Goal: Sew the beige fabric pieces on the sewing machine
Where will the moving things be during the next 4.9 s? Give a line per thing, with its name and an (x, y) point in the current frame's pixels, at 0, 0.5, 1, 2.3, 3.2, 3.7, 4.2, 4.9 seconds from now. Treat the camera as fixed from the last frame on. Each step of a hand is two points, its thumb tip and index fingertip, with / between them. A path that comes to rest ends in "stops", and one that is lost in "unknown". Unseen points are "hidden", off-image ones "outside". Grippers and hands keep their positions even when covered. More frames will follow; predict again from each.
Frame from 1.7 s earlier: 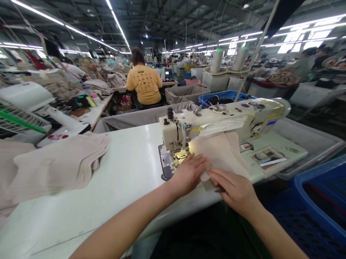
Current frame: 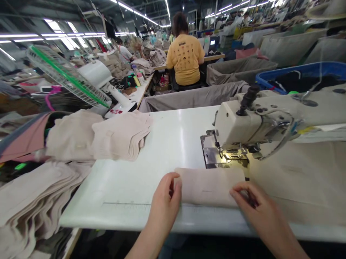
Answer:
beige fabric piece: (209, 186) (209, 187) (210, 187) (208, 184) (206, 184) (208, 177) (214, 158) (214, 158)
small dark thread snips: (249, 199) (251, 200) (253, 201) (251, 195) (247, 191) (238, 193) (229, 189) (226, 184)
left hand: (179, 182)/(180, 178) (180, 181)/(185, 181) (180, 179)/(186, 181) (183, 177)/(184, 178) (184, 177)/(185, 178) (187, 169)/(188, 166) (215, 147)/(215, 140) (214, 145)/(217, 139)
right hand: (233, 192)/(235, 195) (234, 192)/(237, 197) (233, 192)/(237, 194) (237, 186)/(236, 191) (235, 184)/(231, 183) (235, 189)/(230, 182) (225, 186)/(223, 179) (225, 181)/(223, 179)

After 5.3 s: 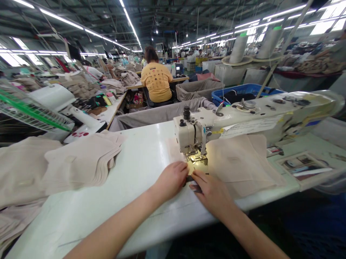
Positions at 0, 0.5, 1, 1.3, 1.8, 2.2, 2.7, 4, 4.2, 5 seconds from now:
beige fabric piece: (181, 158) (177, 150) (175, 147) (175, 147) (164, 178) (164, 178) (162, 161) (164, 196) (172, 182) (162, 180)
small dark thread snips: (196, 189) (192, 177) (194, 181) (194, 181) (199, 187) (198, 192) (193, 173) (202, 180) (209, 183) (200, 193)
left hand: (186, 172)/(189, 172) (186, 170)/(191, 170) (184, 168)/(190, 164) (183, 167)/(189, 162) (192, 191)/(191, 183) (192, 191)/(193, 181) (188, 170)/(188, 166) (173, 177)/(181, 175) (160, 170)/(159, 169) (190, 181)/(193, 173)
right hand: (195, 186)/(190, 178) (192, 176)/(187, 169) (194, 180)/(189, 172) (194, 179)/(189, 171) (198, 185)/(192, 175) (197, 189)/(192, 180) (192, 172)/(189, 169) (205, 179)/(197, 172) (210, 183)/(200, 170) (207, 191)/(191, 184)

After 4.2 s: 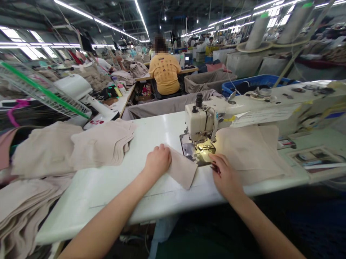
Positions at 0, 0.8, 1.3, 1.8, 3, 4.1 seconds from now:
beige fabric piece: (180, 167) (171, 164) (171, 161) (172, 159) stops
small dark thread snips: (215, 168) (206, 177) (205, 171) (206, 160) (207, 176) (205, 172)
left hand: (169, 155)/(167, 155) (197, 166)/(200, 159) (195, 160)/(198, 155) (193, 157)/(200, 150) (199, 163)/(201, 154) (198, 160)/(200, 152)
right hand: (216, 169)/(207, 157) (213, 176)/(197, 169) (214, 172)/(198, 165) (205, 156)/(200, 153) (212, 174)/(199, 167) (211, 171)/(198, 165)

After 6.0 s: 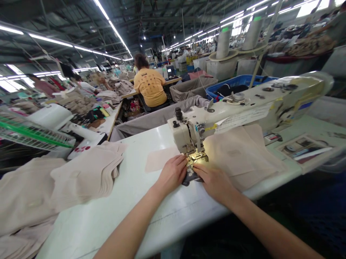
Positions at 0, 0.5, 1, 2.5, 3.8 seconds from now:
beige fabric piece: (164, 158) (170, 176) (198, 201) (191, 172) hidden
small dark thread snips: (198, 178) (199, 178) (205, 193) (206, 183) (239, 179)
left hand: (187, 167)/(191, 161) (190, 173)/(192, 168) (194, 187)/(197, 177) (195, 187)/(195, 173) (188, 177)/(188, 181)
right hand: (204, 176)/(192, 169) (204, 177)/(193, 170) (207, 190)/(197, 186) (209, 183)/(200, 177) (239, 177)/(229, 170)

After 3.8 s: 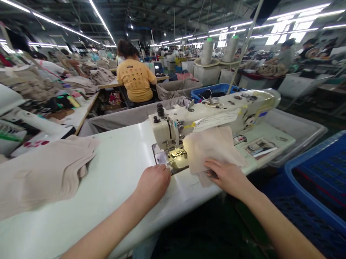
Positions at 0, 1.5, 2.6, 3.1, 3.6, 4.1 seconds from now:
beige fabric piece: (212, 151) (160, 183) (160, 190) (159, 190) (159, 189) (157, 187)
small dark thread snips: (211, 174) (190, 183) (192, 182) (191, 182) (191, 181) (191, 176)
left hand: (166, 174)/(166, 178) (138, 191)/(144, 193) (132, 200)/(139, 194) (132, 199)/(140, 193) (132, 197)/(140, 193) (132, 194)/(138, 193)
right hand: (212, 173)/(204, 166) (178, 182)/(184, 183) (179, 183)/(181, 181) (179, 183)/(181, 181) (179, 182)/(181, 179) (181, 176)/(180, 178)

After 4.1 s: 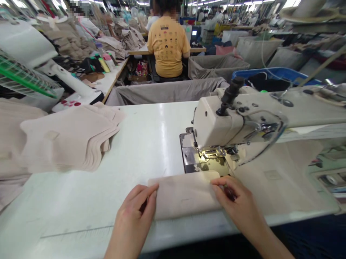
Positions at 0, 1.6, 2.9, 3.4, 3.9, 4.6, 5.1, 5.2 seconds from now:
beige fabric piece: (185, 194) (186, 182) (194, 157) (191, 151) (186, 138) (176, 144) (169, 176) (168, 175)
small dark thread snips: (229, 192) (218, 193) (205, 186) (207, 186) (205, 174) (208, 180) (210, 194) (210, 193)
left hand: (154, 192)/(160, 188) (158, 174)/(163, 173) unknown
right hand: (215, 186)/(212, 187) (219, 191)/(210, 185) (206, 183)/(202, 181) (207, 185)/(201, 176) (208, 174)/(199, 163) (209, 178)/(201, 167) (214, 193)/(202, 179) (214, 192)/(202, 178)

